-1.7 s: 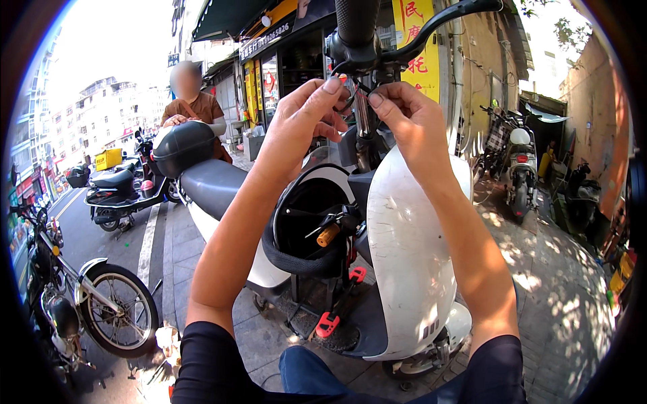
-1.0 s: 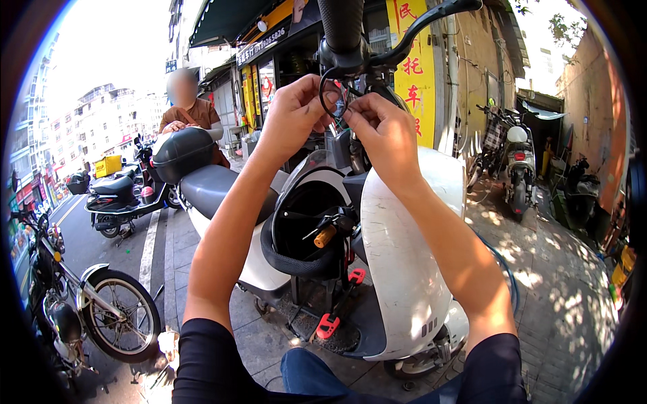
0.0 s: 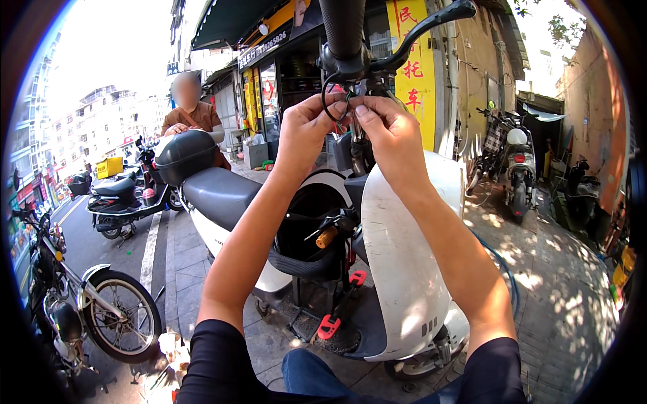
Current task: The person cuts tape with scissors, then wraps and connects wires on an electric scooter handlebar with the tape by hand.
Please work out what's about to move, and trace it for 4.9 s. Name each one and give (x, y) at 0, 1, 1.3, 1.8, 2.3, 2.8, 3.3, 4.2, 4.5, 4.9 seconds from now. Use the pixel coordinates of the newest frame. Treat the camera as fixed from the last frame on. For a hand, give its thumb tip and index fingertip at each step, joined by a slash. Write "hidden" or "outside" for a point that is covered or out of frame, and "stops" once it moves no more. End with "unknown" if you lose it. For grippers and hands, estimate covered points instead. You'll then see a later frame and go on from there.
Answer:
thin handlebar wire bundle: (345, 103) (338, 101) (339, 100) (343, 103) (347, 99) (359, 97) (370, 96) stops
left hand: (342, 101)/(347, 102) (330, 98)/(342, 103) (324, 92)/(337, 95) (314, 71)/(346, 96) (342, 91)/(353, 98) (352, 91)/(360, 97) (364, 93)/(363, 97) stops
right hand: (361, 108)/(356, 105) (352, 96)/(355, 98) (351, 100)/(357, 96) (354, 116)/(355, 90) (357, 106)/(356, 90) (374, 98)/(370, 95) (381, 101)/(377, 110) (378, 107)/(380, 94) (383, 104)/(379, 110) (376, 108)/(380, 97)

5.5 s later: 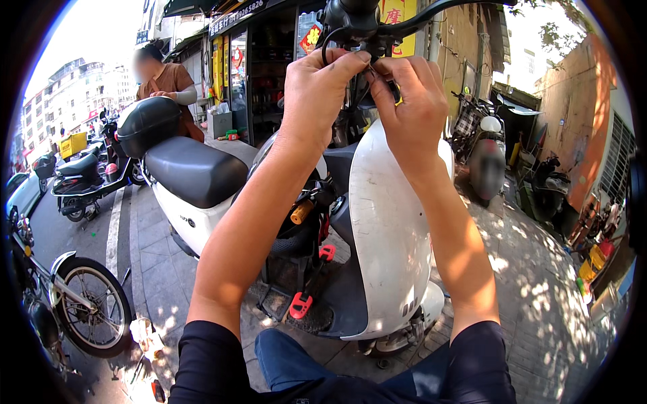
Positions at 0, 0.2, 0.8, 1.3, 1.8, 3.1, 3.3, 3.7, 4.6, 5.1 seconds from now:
thin handlebar wire bundle: (368, 63) (365, 64) (349, 68) (353, 67) (362, 66) (365, 62) stops
left hand: (362, 56)/(360, 61) (357, 54)/(359, 60) (336, 75)/(339, 69) (352, 78)/(353, 70) (362, 85)/(357, 72) (366, 70)/(362, 69) stops
right hand: (372, 76)/(383, 66) (372, 72)/(372, 71) (352, 99)/(357, 86) (363, 92)/(365, 79) (376, 72)/(377, 63) (381, 68)/(383, 66) (377, 68)/(382, 66) (378, 60)/(377, 74) (389, 72)/(382, 56) (386, 70)/(380, 58)

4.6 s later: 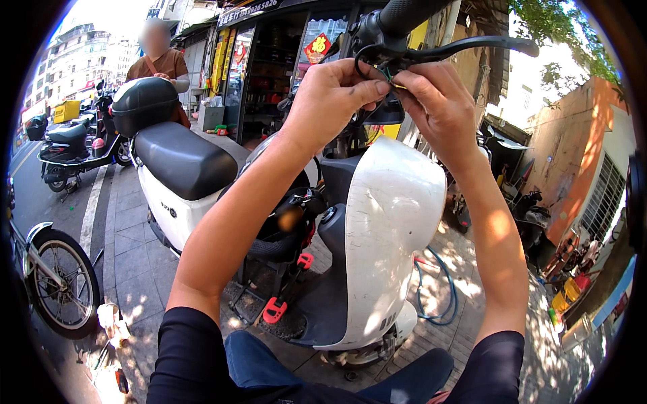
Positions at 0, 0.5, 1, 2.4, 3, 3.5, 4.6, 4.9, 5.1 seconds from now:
thin handlebar wire bundle: (388, 78) (385, 76) (386, 76) (378, 79) (369, 84) (369, 83) (375, 83) (375, 78) (375, 76)
left hand: (386, 88)/(383, 84) (386, 86)/(382, 84) (387, 86)/(383, 84) (370, 89)/(369, 86) (359, 93)/(358, 88) (360, 95)/(357, 87) (367, 86)/(367, 83) stops
right hand: (403, 93)/(401, 77) (400, 91)/(399, 79) (403, 90)/(399, 79) (390, 88)/(383, 85) (375, 97)/(378, 88) (377, 90)/(380, 87) (378, 107)/(380, 103) (393, 94)/(388, 83) (395, 94)/(387, 86)

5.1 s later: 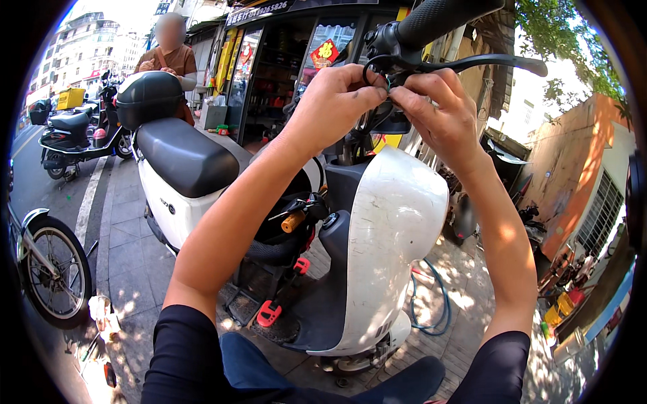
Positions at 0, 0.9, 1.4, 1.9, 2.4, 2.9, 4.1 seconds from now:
right hand: (406, 105)/(400, 96) (412, 103)/(415, 89) (402, 102)/(405, 98) (409, 109)/(414, 88) (403, 104)/(397, 111) (403, 104)/(408, 100) (400, 113)/(407, 99)

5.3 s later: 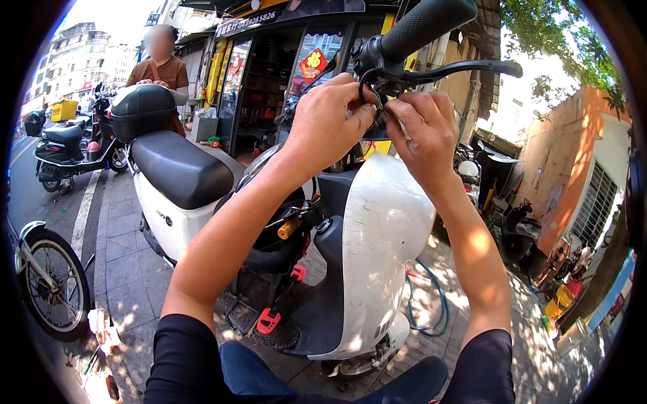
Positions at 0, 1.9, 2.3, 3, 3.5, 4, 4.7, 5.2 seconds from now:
black-handled scissors: hidden (503, 288) (409, 142) (390, 134) (396, 141) (448, 264) outside (469, 398)
thin handlebar wire bundle: (379, 101) (371, 95) (368, 95) (362, 94) (367, 96) hidden hidden hidden
left hand: (366, 109)/(362, 103) (368, 100)/(367, 98) (369, 105)/(368, 103) (366, 105)/(372, 99) (369, 106)/(371, 102) (309, 164)/(314, 140) (325, 221)/(323, 178) (320, 215)/(313, 172)
right hand: (392, 118)/(394, 106) (490, 297)/(507, 283) (392, 173)/(417, 138) (383, 160)/(400, 131) (383, 160)/(400, 135) (436, 274)/(455, 259) outside (460, 390)/(470, 389)

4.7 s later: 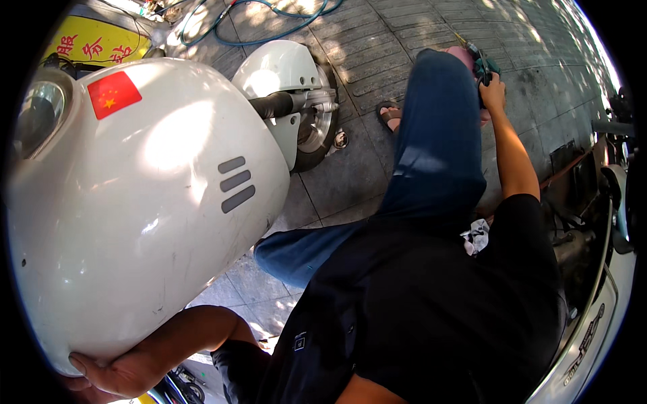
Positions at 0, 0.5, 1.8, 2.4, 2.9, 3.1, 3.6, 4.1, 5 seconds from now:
black-handled scissors: (486, 77) (468, 45) (375, 157) (376, 178) stops
black electrical tape roll: (341, 138) (341, 138) (341, 138) (333, 192) (332, 211) (337, 208) (322, 209) (325, 199) (323, 201)
teal cordless drill: (481, 67) (475, 79) hidden hidden hidden hidden hidden hidden (465, 59)
right hand: (478, 80)/(492, 73) (449, 43)/(457, 34) (373, 149)/(361, 156) (348, 183)/(350, 185) (347, 204)/(342, 201) (333, 203)/(336, 208) (338, 200)/(331, 205) (337, 189)/(327, 184) (338, 188)/(334, 181)

